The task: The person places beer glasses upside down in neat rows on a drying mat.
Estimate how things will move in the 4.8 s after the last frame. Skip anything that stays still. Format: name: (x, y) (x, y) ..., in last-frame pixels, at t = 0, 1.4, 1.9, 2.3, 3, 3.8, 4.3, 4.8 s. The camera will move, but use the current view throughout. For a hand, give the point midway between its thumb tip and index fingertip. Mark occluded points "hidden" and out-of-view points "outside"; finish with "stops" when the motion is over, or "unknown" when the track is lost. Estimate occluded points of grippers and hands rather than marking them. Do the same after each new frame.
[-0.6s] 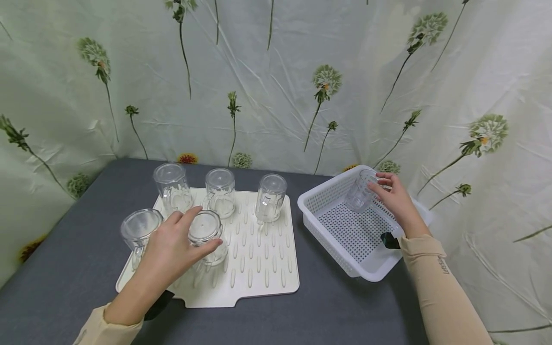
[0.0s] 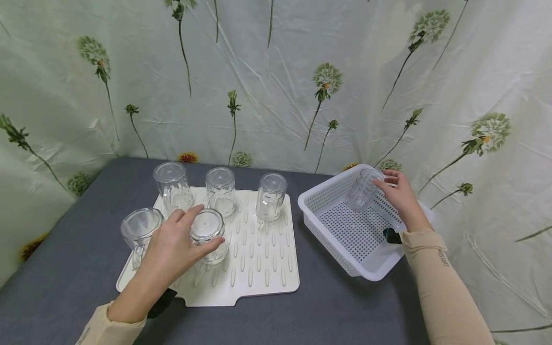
left hand: (208, 223) (206, 224) (206, 224) (205, 226) (200, 227) (198, 232) (208, 242) (216, 248)
right hand: (379, 174) (377, 174) (375, 176) (374, 176) (371, 178) (371, 180) stops

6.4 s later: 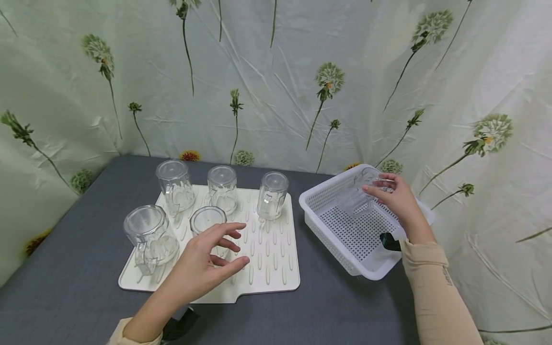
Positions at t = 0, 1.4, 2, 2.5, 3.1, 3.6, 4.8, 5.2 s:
clear glass beer mug: (359, 190) (350, 197) (345, 202) (337, 205) (324, 210) (317, 213) (301, 222) (294, 225)
left hand: (246, 245) (253, 244) (256, 242) (260, 240) (262, 240) (261, 240) stops
right hand: (372, 180) (366, 195) (368, 200) (362, 202) (349, 208) (343, 210) (325, 218) (319, 221)

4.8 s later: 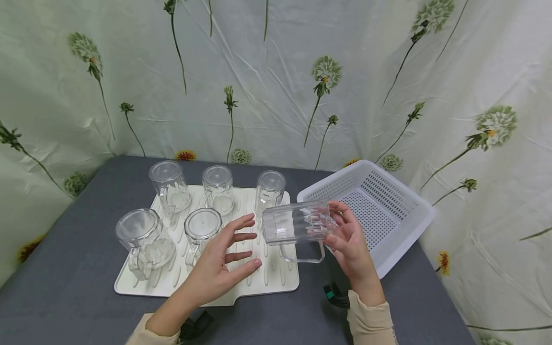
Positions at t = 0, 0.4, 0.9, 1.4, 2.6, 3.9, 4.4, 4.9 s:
clear glass beer mug: (298, 223) (290, 227) (281, 231) (275, 235) stops
right hand: (323, 219) (317, 222) (309, 225) (302, 230) stops

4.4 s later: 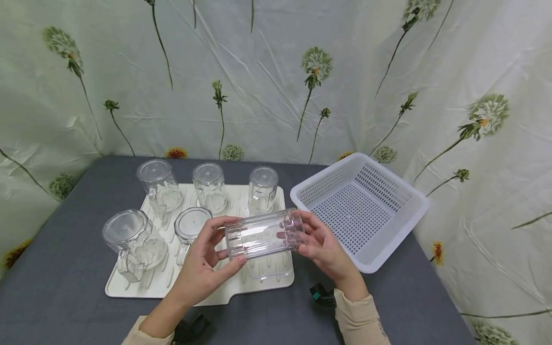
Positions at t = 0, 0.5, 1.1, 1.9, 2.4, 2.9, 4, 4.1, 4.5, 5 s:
left hand: (238, 239) (241, 238) (245, 238) (247, 239) (252, 238) (254, 234) (257, 229) stops
right hand: (290, 230) (293, 229) (299, 230) (313, 224) (319, 219) (324, 215) (329, 211) (329, 211) (330, 211) (334, 212)

